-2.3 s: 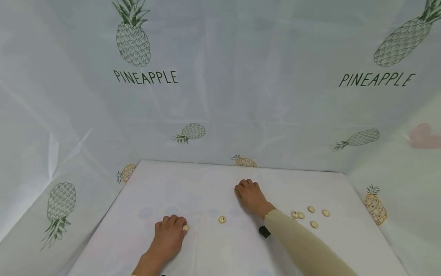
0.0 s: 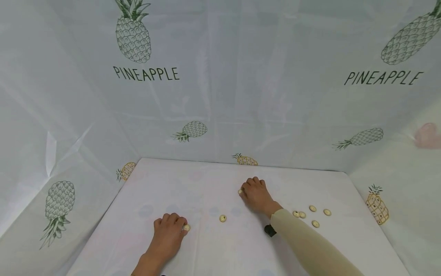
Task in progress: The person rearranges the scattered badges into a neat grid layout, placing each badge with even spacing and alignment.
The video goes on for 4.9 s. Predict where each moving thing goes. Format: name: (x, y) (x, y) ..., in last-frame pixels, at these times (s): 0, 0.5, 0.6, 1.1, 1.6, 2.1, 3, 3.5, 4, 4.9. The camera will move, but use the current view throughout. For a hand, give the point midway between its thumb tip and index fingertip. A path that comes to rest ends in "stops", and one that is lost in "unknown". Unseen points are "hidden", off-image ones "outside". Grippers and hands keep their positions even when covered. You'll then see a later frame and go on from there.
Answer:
round cream badge: (240, 192) (241, 191) (241, 191) (249, 189) (261, 192) stops
right hand: (243, 194) (246, 194) (246, 194) (254, 191) (265, 193) (265, 196) (265, 194) (252, 196) (230, 214) (225, 223)

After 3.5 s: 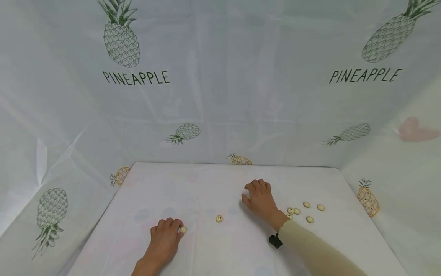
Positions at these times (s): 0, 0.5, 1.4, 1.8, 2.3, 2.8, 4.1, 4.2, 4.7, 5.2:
round cream badge: (219, 219) (219, 219) (219, 219) (220, 219) (220, 219) (221, 219) (245, 196) (249, 193) (245, 192) (243, 192)
right hand: (247, 195) (225, 214) (221, 222) (222, 221) (222, 222) (222, 222) (248, 199) (252, 197) (248, 195) (246, 195)

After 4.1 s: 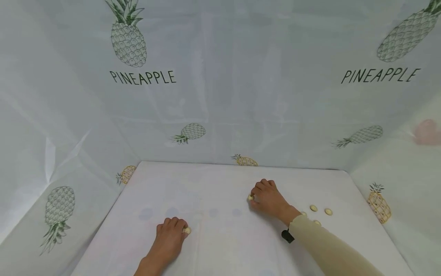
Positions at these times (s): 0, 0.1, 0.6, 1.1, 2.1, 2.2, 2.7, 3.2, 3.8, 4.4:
right hand: (254, 201) (258, 199) (254, 197) (251, 197) (258, 193) (262, 193) (293, 206) (306, 217) (301, 226) (297, 228)

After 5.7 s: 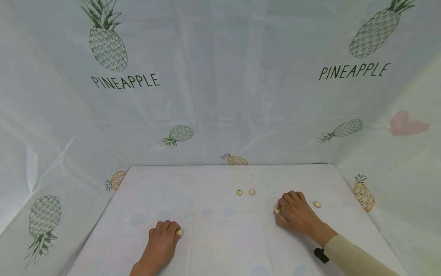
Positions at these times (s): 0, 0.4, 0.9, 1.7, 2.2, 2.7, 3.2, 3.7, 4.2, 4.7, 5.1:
round cream badge: (278, 211) (272, 207) (263, 201) (245, 191) (230, 192) (224, 192) stops
right hand: (282, 213) (277, 209) (267, 203) (249, 193) (234, 193) (227, 194) (227, 194) (228, 194) (234, 194) (250, 199) (280, 204)

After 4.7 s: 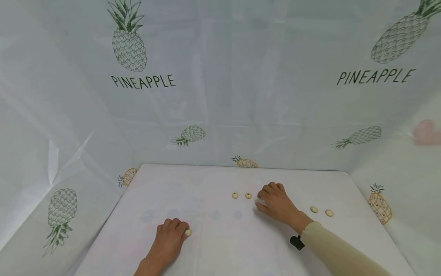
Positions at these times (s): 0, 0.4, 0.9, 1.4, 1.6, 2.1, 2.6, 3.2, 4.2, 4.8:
round cream badge: (296, 214) (296, 214) (296, 214) (297, 213) (294, 218) (293, 219) (294, 219) (291, 217) (277, 208) (265, 206)
right hand: (260, 203) (291, 210) (310, 218) (301, 219) (298, 222) (298, 223) (298, 224) (297, 219) (282, 211) (269, 209)

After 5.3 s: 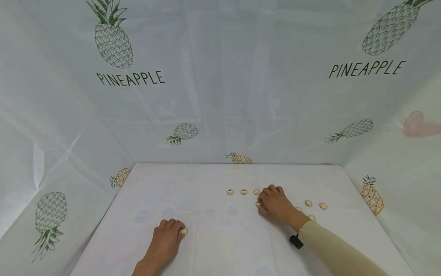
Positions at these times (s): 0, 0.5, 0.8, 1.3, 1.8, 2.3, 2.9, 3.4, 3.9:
right hand: (262, 207) (262, 207) (262, 206) (267, 202) (294, 195) (305, 211) (301, 214) stops

